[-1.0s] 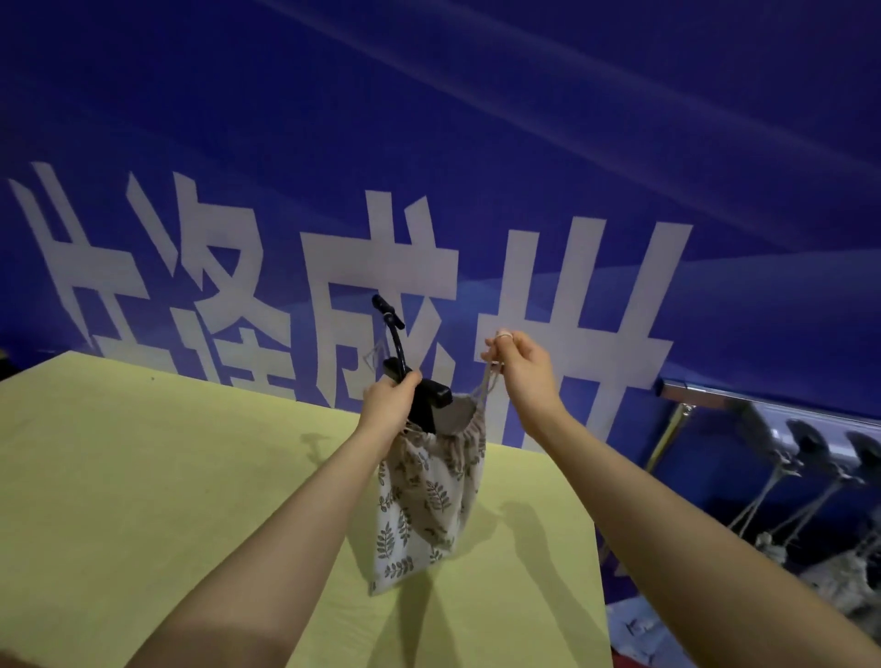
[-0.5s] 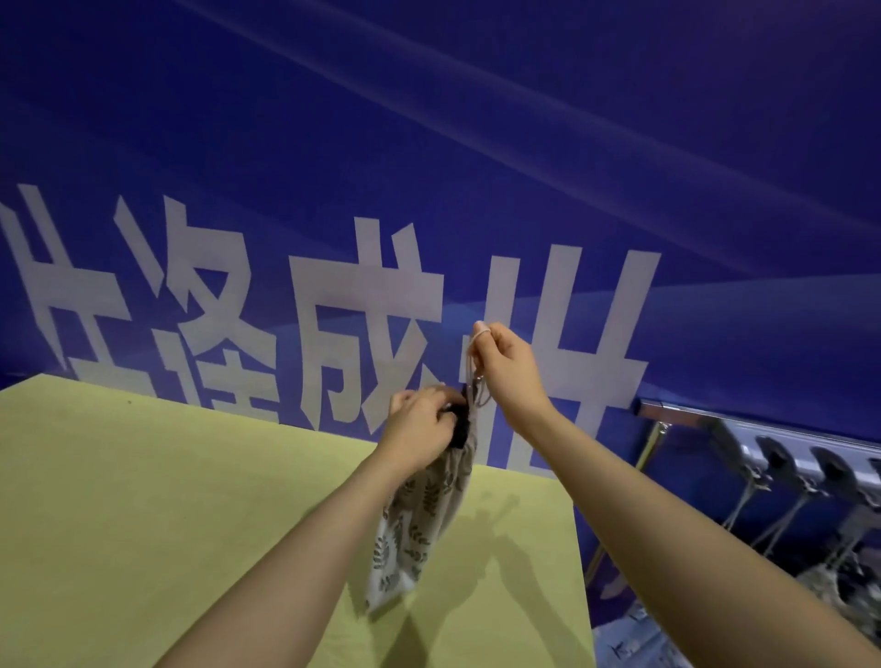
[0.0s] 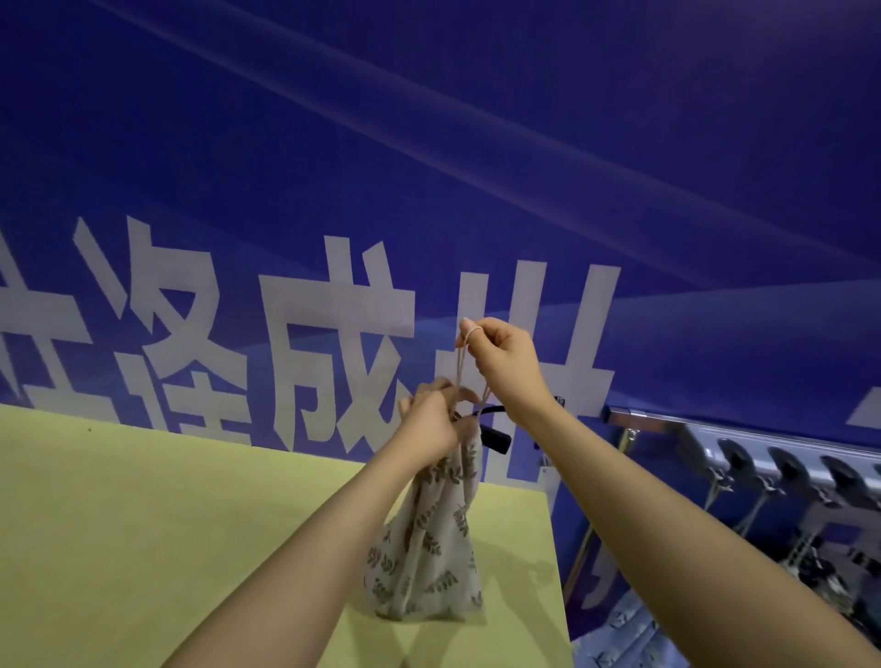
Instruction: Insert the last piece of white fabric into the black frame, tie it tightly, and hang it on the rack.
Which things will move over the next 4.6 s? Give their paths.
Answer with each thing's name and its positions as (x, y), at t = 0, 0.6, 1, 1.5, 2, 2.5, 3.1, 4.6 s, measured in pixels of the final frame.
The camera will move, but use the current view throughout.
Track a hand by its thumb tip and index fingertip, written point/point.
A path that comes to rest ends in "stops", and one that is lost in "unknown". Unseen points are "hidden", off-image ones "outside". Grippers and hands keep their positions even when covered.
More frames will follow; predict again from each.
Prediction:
white leaf-patterned drawstring bag: (429, 537) (484, 565) (457, 540) (465, 562) (482, 535) (617, 615) outside outside
black power adapter with cable: (494, 432) (538, 458) (523, 388) (546, 397) (568, 403) (734, 551) outside outside
left hand: (478, 410)/(477, 399) (498, 346)/(507, 364) (501, 318)/(508, 337) (478, 288)/(492, 307) (521, 299)/(520, 320) (760, 364)/(757, 385) outside outside
right hand: (466, 317)/(455, 344) (499, 359)/(496, 358) (473, 408)/(468, 420) (471, 408)/(463, 428) (496, 424)/(487, 418) (659, 475)/(696, 511) outside outside

